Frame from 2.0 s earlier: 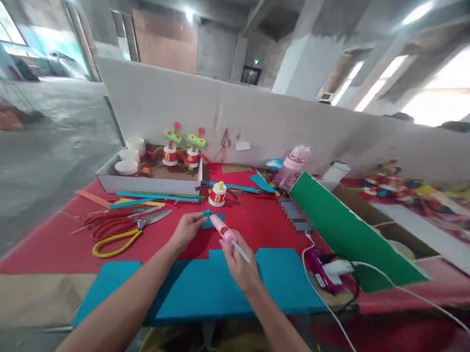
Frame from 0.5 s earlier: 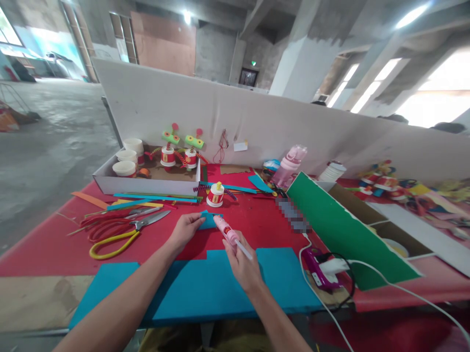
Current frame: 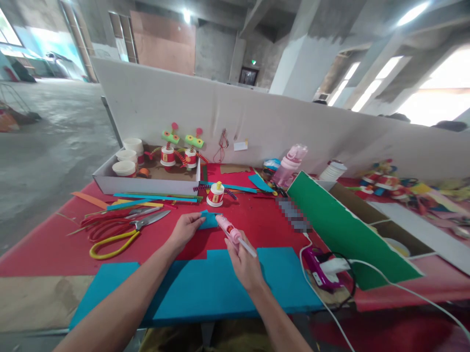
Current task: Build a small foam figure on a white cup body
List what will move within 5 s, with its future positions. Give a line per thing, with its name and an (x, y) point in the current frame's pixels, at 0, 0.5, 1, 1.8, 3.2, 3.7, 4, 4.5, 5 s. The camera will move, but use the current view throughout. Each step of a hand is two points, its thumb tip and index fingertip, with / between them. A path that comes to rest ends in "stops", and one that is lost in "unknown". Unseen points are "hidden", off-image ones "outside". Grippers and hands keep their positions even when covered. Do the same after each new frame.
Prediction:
small teal foam piece: (209, 220) (210, 221) (211, 220) (211, 220) (210, 219) (203, 213) (202, 212) (201, 208) (197, 214)
pink hot glue gun: (231, 232) (232, 231) (234, 231) (235, 231) (267, 218) (270, 221) stops
left hand: (209, 218)/(211, 221) (209, 218)/(212, 220) (210, 218)/(212, 220) (210, 218)/(213, 220) (207, 215)/(210, 216) (193, 204)/(197, 207) (195, 205)/(197, 209) (187, 199)/(192, 212) (190, 204)/(188, 201)
right hand: (229, 240)/(228, 238) (229, 240)/(228, 236) (231, 239)/(229, 237) (233, 239)/(231, 237) (261, 222)/(260, 228) (264, 216)/(267, 222) (206, 209)/(207, 205) (213, 210)/(209, 210) (206, 213)/(206, 215)

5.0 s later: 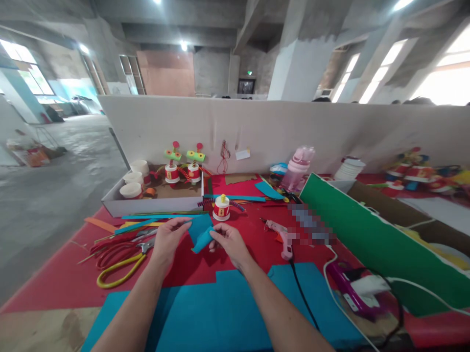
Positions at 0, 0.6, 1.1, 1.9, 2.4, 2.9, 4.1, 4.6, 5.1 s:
small teal foam piece: (201, 233) (209, 234) (213, 233) (214, 231) (202, 246) (200, 242) (214, 234) stops
left hand: (193, 222)/(192, 219) (198, 231)/(209, 225) (201, 234)/(213, 229) (204, 233)/(207, 229) (196, 223)/(191, 226) (193, 221)/(193, 232) (202, 235)/(216, 228) (204, 239)/(217, 226) (205, 239)/(216, 227)
right hand: (210, 231)/(211, 233) (215, 228)/(218, 232) (219, 225)/(219, 228) (215, 226)/(218, 232) (210, 242)/(208, 243) (216, 247)/(212, 247) (219, 224)/(219, 229) (219, 226)/(219, 234) (219, 227)/(218, 233)

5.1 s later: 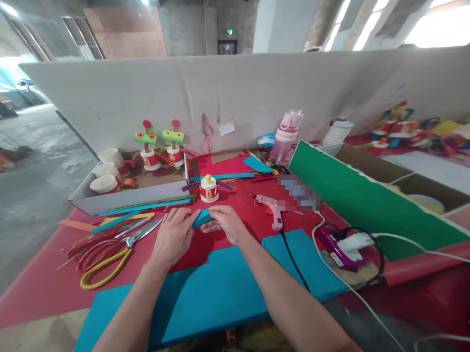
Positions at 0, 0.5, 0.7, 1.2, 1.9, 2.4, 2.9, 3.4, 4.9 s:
small teal foam piece: (202, 218) (201, 220) (198, 209) (194, 207) (194, 208) (197, 209) (194, 212) (192, 208) (200, 215)
left hand: (191, 225)/(202, 210) (191, 225)/(202, 211) (185, 217)/(189, 202) (185, 214)/(186, 218) (185, 212)/(188, 215) (190, 216)/(191, 212) (181, 212)/(183, 216) (186, 214)/(184, 221) (192, 221)/(192, 225)
right hand: (205, 211)/(204, 217) (202, 209)/(203, 217) (206, 204)/(205, 210) (203, 205)/(201, 209) (198, 210)/(198, 212) (199, 209)/(198, 212) (198, 211)/(199, 215) (195, 211)/(194, 200) (207, 216)/(205, 220)

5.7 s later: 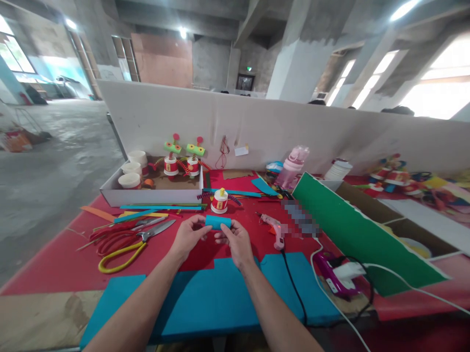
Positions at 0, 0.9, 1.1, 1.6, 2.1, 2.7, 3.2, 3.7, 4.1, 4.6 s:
pink hot glue gun: (276, 226) (276, 226) (276, 226) (276, 226) (276, 226) (250, 219) (233, 220) stops
left hand: (213, 226)/(209, 224) (212, 224)/(208, 228) (213, 226)/(210, 221) (214, 228)/(211, 229) (213, 226)/(210, 226) (214, 233)/(214, 233) stops
right hand: (221, 224)/(222, 225) (219, 227)/(218, 227) (219, 226)/(219, 226) (222, 227)/(221, 227) (276, 237)/(281, 242) (250, 232)/(248, 230) (236, 235)/(233, 220) stops

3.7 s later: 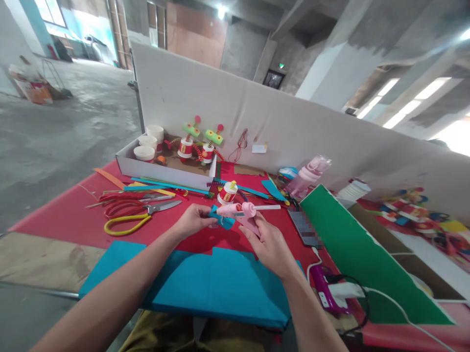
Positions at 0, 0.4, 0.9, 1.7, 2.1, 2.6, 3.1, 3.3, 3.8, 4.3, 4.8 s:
pink hot glue gun: (242, 212) (243, 211) (243, 212) (245, 212) (247, 214) (251, 216) (254, 218) (256, 218) (258, 220) stops
right hand: (243, 226)/(240, 214) (244, 226)/(241, 214) (244, 226)/(241, 215) (246, 227)/(243, 216) (248, 229)/(245, 218) (252, 230)/(249, 216) (255, 232)/(252, 219) (256, 233)/(253, 220) (257, 234)/(254, 220) (258, 235)/(255, 221) (260, 237)/(257, 224)

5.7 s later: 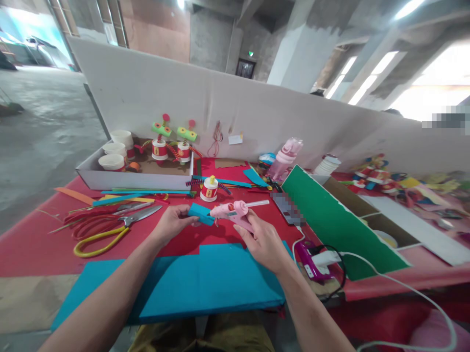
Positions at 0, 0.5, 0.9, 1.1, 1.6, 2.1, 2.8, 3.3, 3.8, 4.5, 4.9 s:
small teal foam piece: (201, 214) (202, 216) (202, 216) (201, 213) (196, 206) (189, 198) (198, 204) stops
pink hot glue gun: (235, 211) (228, 212) (229, 212) (244, 209) (258, 211) stops
left hand: (202, 218)/(200, 218) (201, 220)/(201, 221) (201, 220)/(200, 221) (200, 217)/(199, 211) (194, 209)/(188, 204) (189, 204)/(184, 201) (197, 207)/(193, 209) (200, 209)/(197, 210) (198, 208)/(196, 210) (195, 205)/(191, 206) (195, 205)/(191, 205)
right hand: (238, 225)/(235, 211) (232, 225)/(229, 211) (234, 226)/(229, 212) (243, 223)/(241, 216) (259, 218)/(263, 221) (195, 204)/(198, 199) (200, 208)/(200, 205) (201, 207)/(202, 211) (201, 205)/(202, 212) (203, 204)/(203, 208) (203, 205)/(203, 208)

